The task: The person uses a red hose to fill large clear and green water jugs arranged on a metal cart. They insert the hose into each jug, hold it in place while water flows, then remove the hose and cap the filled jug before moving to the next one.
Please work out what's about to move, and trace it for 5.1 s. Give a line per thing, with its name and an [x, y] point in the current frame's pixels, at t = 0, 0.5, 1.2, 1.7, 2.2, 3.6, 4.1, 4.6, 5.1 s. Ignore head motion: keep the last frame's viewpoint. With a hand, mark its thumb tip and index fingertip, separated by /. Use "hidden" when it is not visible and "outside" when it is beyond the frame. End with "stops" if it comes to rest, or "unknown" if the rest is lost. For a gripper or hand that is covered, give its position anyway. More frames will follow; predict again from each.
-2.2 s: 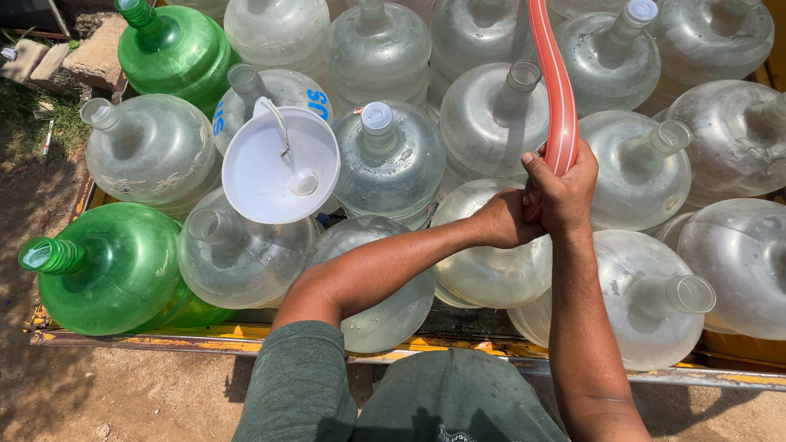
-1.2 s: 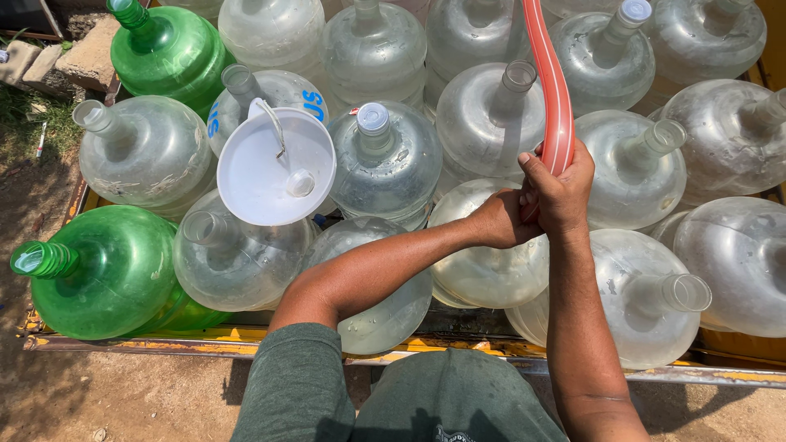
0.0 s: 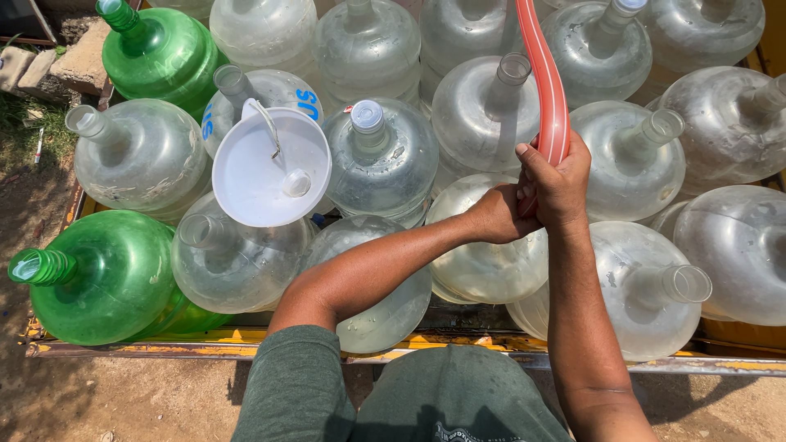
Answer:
red hose with white stripes: [553, 98] [550, 118] [552, 130] [548, 124] [531, 108] [549, 100] [552, 98] [547, 129] [545, 123]
left hand: [545, 224]/[535, 217] [539, 217]/[544, 210] [549, 215]/[547, 212] [546, 211]/[547, 207] [546, 211]/[546, 206] [537, 215]/[527, 210] [538, 217]/[528, 206] [541, 222]/[539, 207] [534, 213]/[536, 206]
right hand: [521, 148]/[537, 145] [527, 128]/[537, 127] outside/[448, 414] [612, 75]/[608, 70] [515, 116]/[512, 120] [520, 136]/[532, 138] [523, 139]/[535, 139] [523, 132]/[532, 134] [523, 117]/[533, 121]

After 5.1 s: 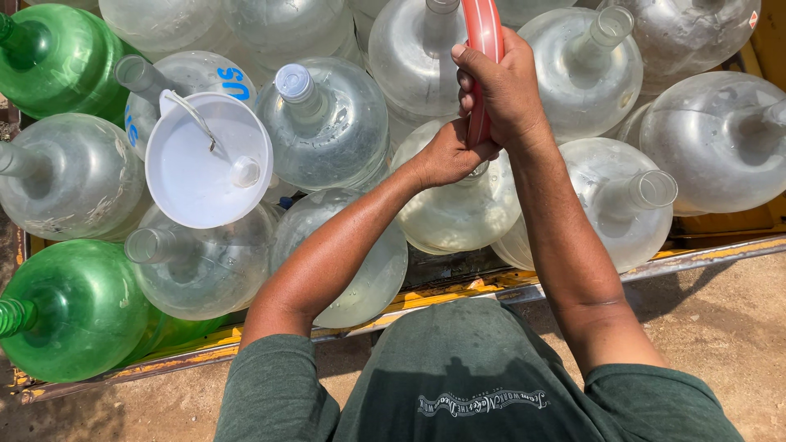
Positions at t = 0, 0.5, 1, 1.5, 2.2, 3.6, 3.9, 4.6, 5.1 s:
red hose with white stripes: [485, 47] [486, 54] [479, 45] [480, 43] [483, 38] [483, 25] stops
left hand: [496, 149]/[498, 141] [498, 154]/[494, 146] [503, 161]/[490, 143] [498, 158]/[485, 145] [499, 159]/[483, 152] stops
right hand: [457, 46]/[470, 48] [450, 76]/[468, 49] [451, 71]/[464, 49] [455, 75]/[469, 50] stops

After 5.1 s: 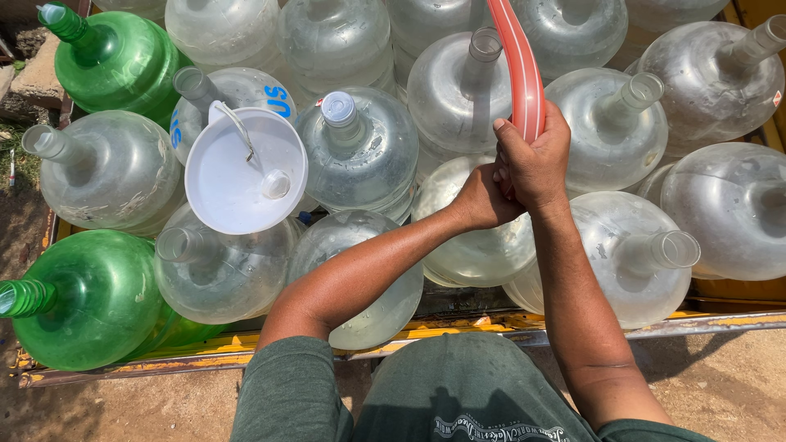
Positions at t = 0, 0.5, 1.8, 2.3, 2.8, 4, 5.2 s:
red hose with white stripes: [527, 86] [527, 114] [519, 114] [521, 113] [524, 112] [518, 126] [529, 122]
small whitish jug cap: [276, 185] [276, 185] [276, 185] [276, 185] [276, 185] [269, 188] [420, 178]
left hand: [528, 204]/[513, 196] [531, 204]/[530, 190] [524, 201]/[525, 192] [524, 202]/[522, 193] [525, 200]/[525, 189] [273, 200]/[261, 175] [430, 179]/[427, 167]
right hand: [498, 123]/[512, 109] [500, 113]/[511, 101] [495, 112]/[504, 108] [496, 108]/[504, 104] [502, 102]/[513, 104] [493, 120]/[503, 109] [505, 115]/[514, 105]

